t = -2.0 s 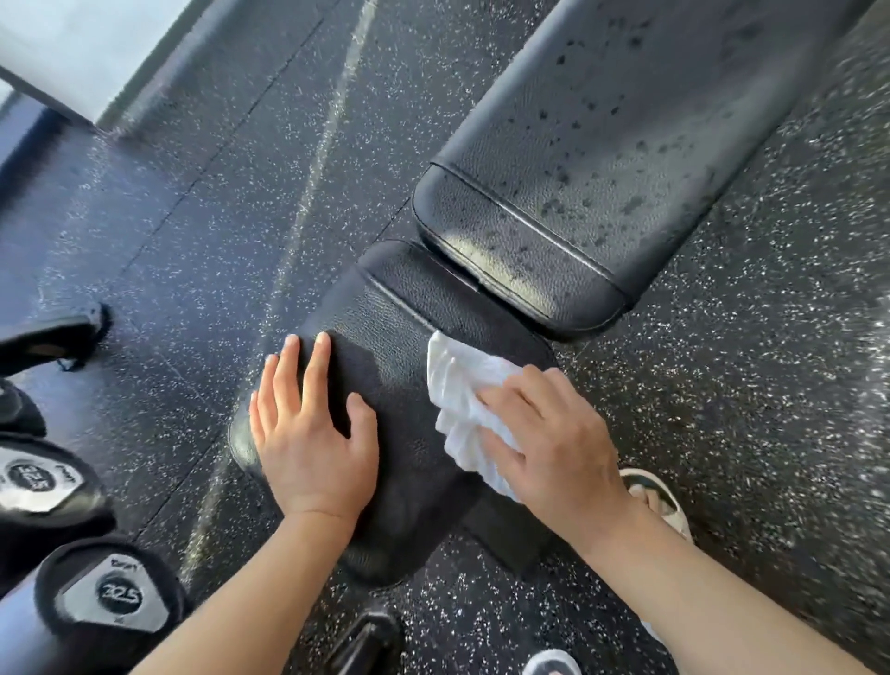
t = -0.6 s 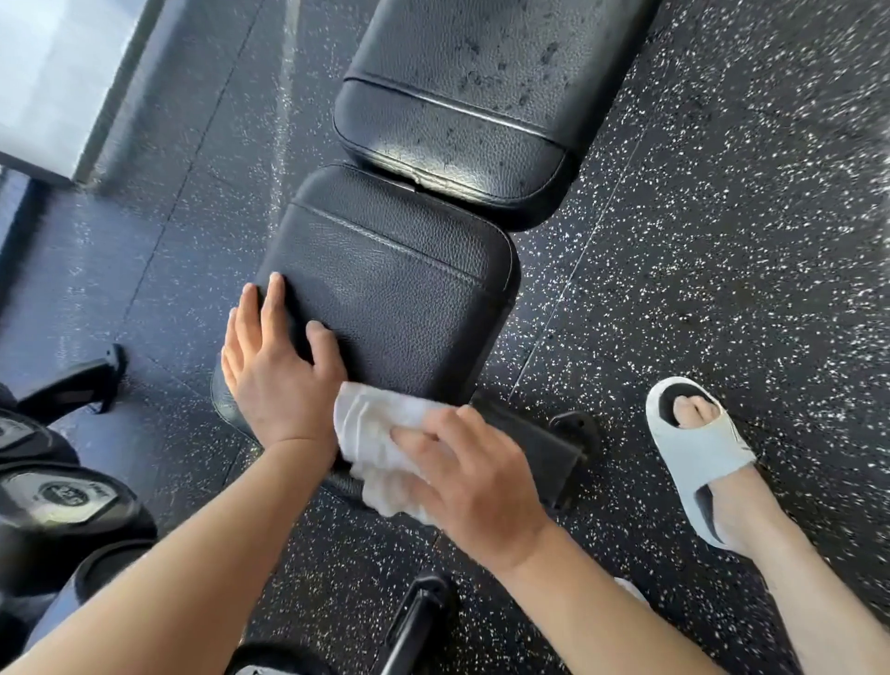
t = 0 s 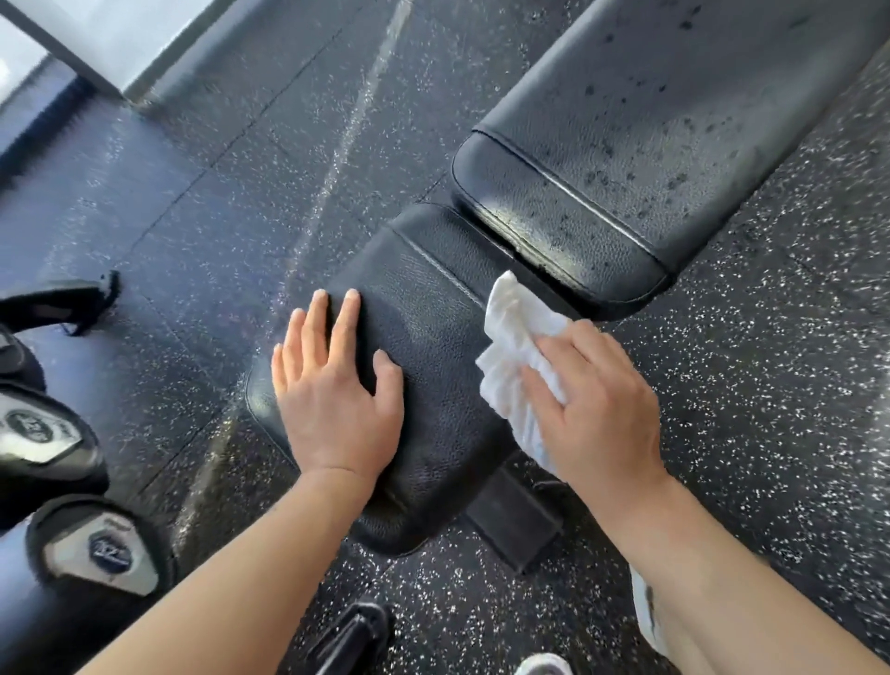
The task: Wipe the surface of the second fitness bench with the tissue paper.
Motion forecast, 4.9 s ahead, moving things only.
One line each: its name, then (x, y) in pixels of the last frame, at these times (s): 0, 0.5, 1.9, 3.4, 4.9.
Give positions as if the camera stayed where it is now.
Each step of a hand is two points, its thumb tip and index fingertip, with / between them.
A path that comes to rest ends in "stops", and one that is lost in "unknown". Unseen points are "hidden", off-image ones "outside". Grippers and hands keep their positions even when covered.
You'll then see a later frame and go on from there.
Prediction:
white tissue paper: (520, 362) (350, 244) (388, 406) (546, 256) (632, 72)
left hand: (376, 353)/(347, 296) (375, 356)/(344, 302) (312, 431)/(310, 385) (466, 268)/(424, 240) (468, 266)/(421, 237)
right hand: (529, 367)/(537, 347) (360, 229)/(359, 216) (394, 417)/(412, 402) (559, 250)/(559, 237) (631, 59)/(635, 65)

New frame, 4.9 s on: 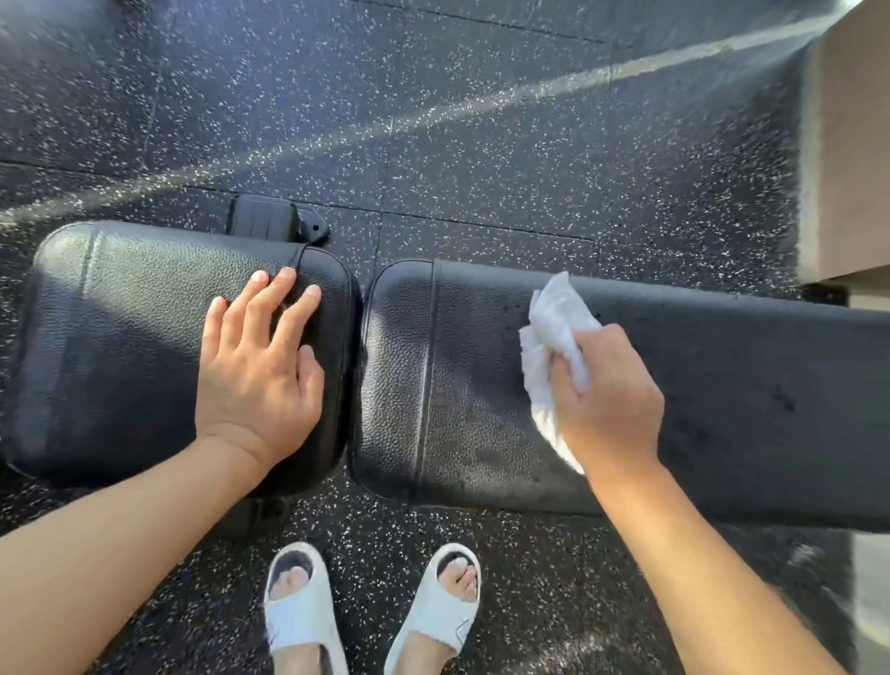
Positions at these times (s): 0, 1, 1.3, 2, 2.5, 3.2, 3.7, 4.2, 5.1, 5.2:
white tissue paper: (553, 359) (407, 283) (403, 303) (576, 304) (691, 346) (618, 369) (483, 349) (568, 419) (483, 431) (448, 430)
left hand: (305, 346)/(305, 288) (303, 343)/(303, 286) (298, 345)/(303, 295) (436, 379)/(429, 319) (434, 381)/(425, 321) (437, 381)/(422, 319) (448, 380)/(424, 322) (418, 379)/(428, 320) (406, 400)/(402, 341) (406, 400)/(403, 345)
right hand: (556, 353)/(565, 356) (411, 289)/(432, 290) (413, 308)/(429, 295) (585, 299)/(599, 298) (698, 342)/(713, 351) (638, 363)/(640, 366) (486, 372)/(498, 372) (561, 412)/(575, 421) (487, 442)/(505, 444) (443, 443)/(464, 451)

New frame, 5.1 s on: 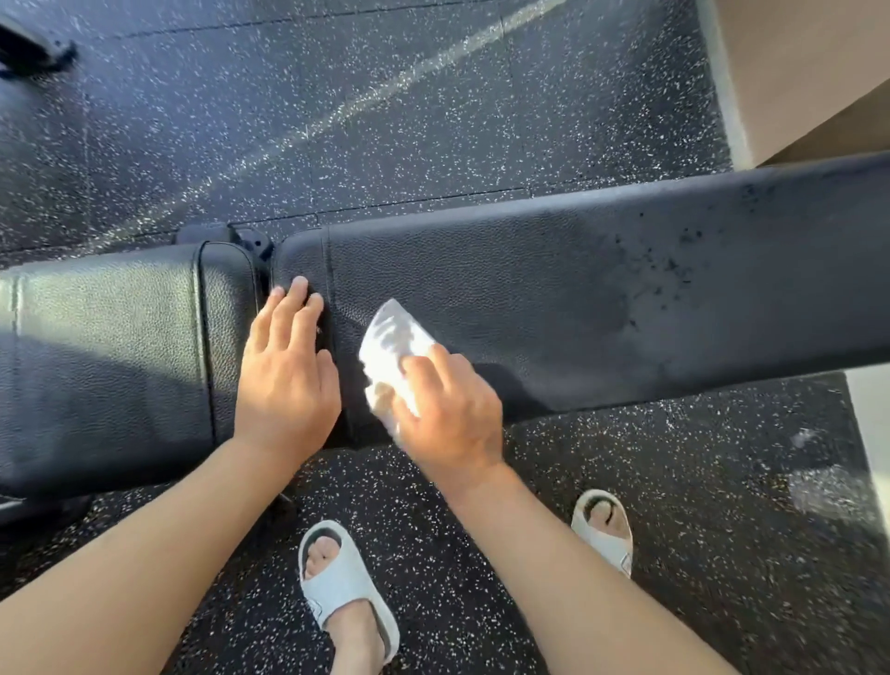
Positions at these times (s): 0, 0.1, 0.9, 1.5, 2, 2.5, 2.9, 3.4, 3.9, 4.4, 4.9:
white tissue paper: (392, 362) (360, 368) (574, 355) (552, 177) (638, 178) (669, 175) (590, 193) (659, 190) (451, 216) (302, 225) (487, 218)
left hand: (319, 352)/(309, 303) (318, 352)/(311, 307) (529, 257)/(528, 214) (531, 261)/(521, 225) (532, 261)/(523, 219) (532, 261)/(522, 220) (535, 259)/(522, 219) (536, 258)/(524, 220) (404, 283)/(404, 246) (309, 299)/(302, 261) (452, 276)/(454, 243)
right hand: (395, 369)/(418, 369) (355, 380)/(382, 385) (575, 355)/(590, 372) (558, 196)/(571, 189) (652, 173)/(659, 170) (691, 157)/(692, 165) (605, 155)/(607, 170) (665, 154)/(675, 184) (454, 185)/(475, 209) (306, 206)/(332, 219) (495, 207)/(513, 211)

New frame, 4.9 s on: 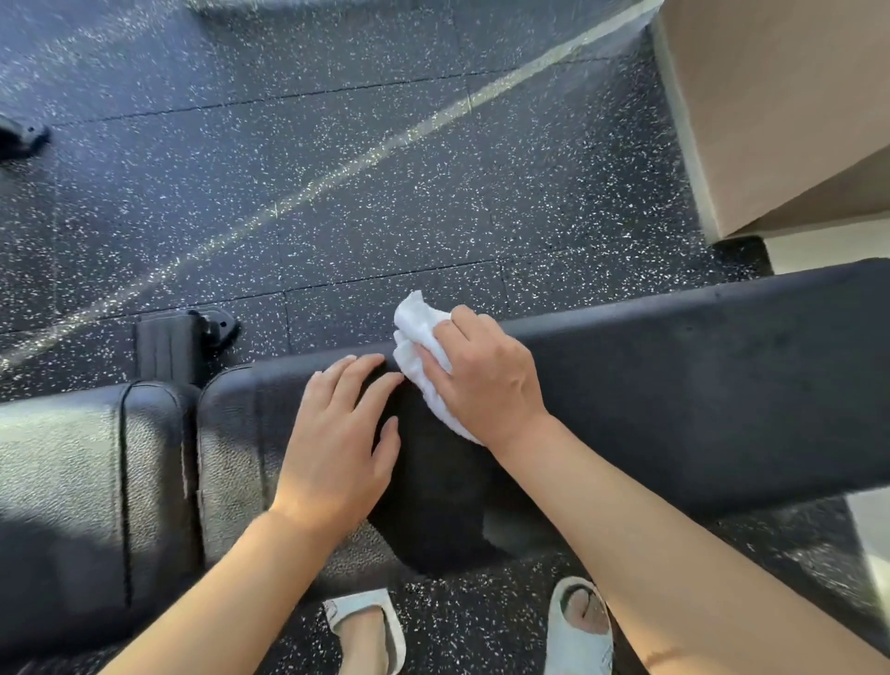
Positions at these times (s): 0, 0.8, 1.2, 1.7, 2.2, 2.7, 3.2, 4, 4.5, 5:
white tissue paper: (424, 355) (678, 453) (669, 299) (679, 416) (650, 294) (691, 368) (564, 403) (691, 379) (717, 470) (578, 474)
left hand: (387, 420)/(391, 379) (604, 356)/(593, 312) (599, 356)/(587, 311) (595, 358)/(584, 312) (597, 358)/(585, 312) (600, 356)/(590, 313) (520, 420)/(540, 367) (486, 490)/(494, 433) (554, 499)/(553, 445) (536, 509)/(546, 450)
right hand: (431, 343)/(451, 347) (700, 455)/(691, 470) (675, 291)/(688, 299) (700, 414)/(684, 419) (657, 296)/(670, 295) (703, 370)/(707, 367) (570, 414)/(580, 408) (705, 376)/(711, 371) (737, 468)/(737, 466) (576, 497)/(585, 488)

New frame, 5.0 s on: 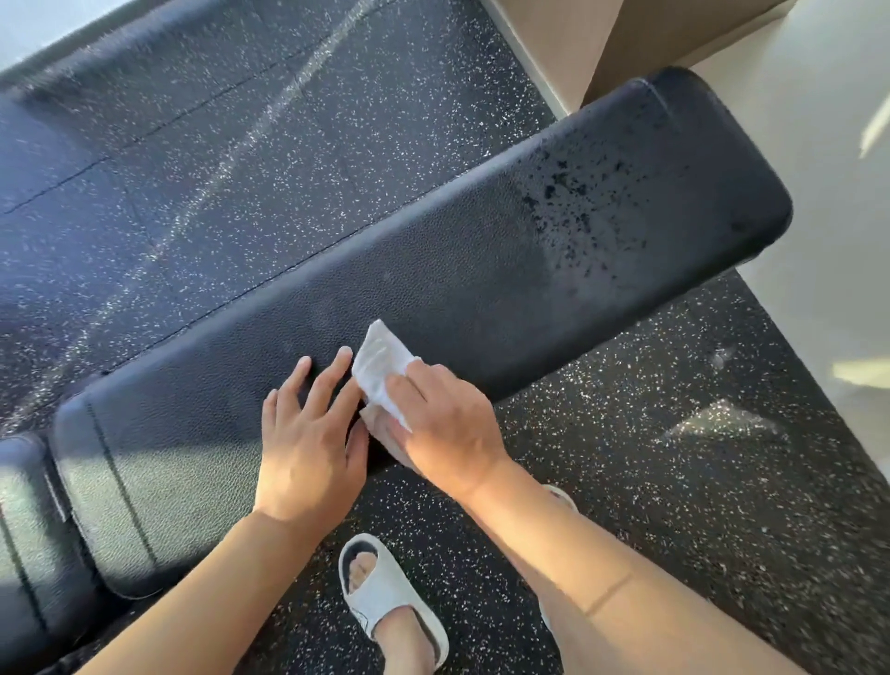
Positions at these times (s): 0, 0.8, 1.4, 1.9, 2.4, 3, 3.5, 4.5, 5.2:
white tissue paper: (382, 379) (517, 385) (447, 427) (424, 433) (499, 301) (451, 191) (443, 191) (533, 210) (564, 155)
left hand: (356, 423)/(362, 370) (448, 353)/(481, 314) (443, 352)/(477, 311) (443, 351)/(476, 311) (441, 356)/(464, 315) (443, 362)/(462, 320) (442, 364)/(463, 319) (472, 272)/(448, 222) (473, 272)/(449, 223)
right hand: (382, 399)/(398, 390) (525, 396)/(531, 388) (469, 427)/(478, 419) (429, 442)/(450, 422) (499, 321)/(509, 321) (469, 204)/(472, 188) (454, 182)/(459, 176) (549, 195)/(548, 194) (573, 140)/(578, 135)

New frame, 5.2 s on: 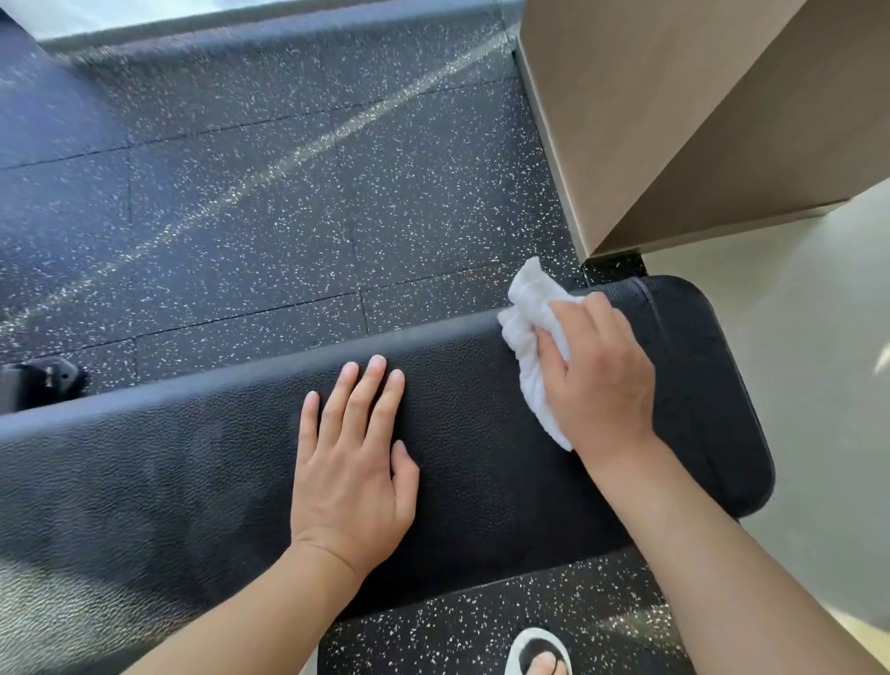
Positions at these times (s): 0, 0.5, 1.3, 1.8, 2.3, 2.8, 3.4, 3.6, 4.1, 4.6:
white tissue paper: (537, 341) (483, 347) (460, 434) (561, 388) (523, 499) (437, 347) (547, 316) (458, 469) (546, 415) (706, 484)
left hand: (395, 442)/(389, 374) (394, 442)/(389, 375) (396, 446)/(390, 373) (395, 444)/(389, 376) (394, 444)/(389, 374) (395, 443)/(390, 372) (396, 441)/(391, 372) (397, 444)/(390, 375) (401, 446)/(392, 377) (571, 389)/(592, 335)
right hand: (550, 331)/(558, 326) (493, 333)/(509, 330) (470, 432)/(482, 420) (576, 377)/(583, 375) (548, 499)/(543, 486) (450, 338)/(459, 318) (560, 300)/(572, 278) (473, 469)/(478, 452) (562, 421)/(567, 403) (727, 492)/(724, 479)

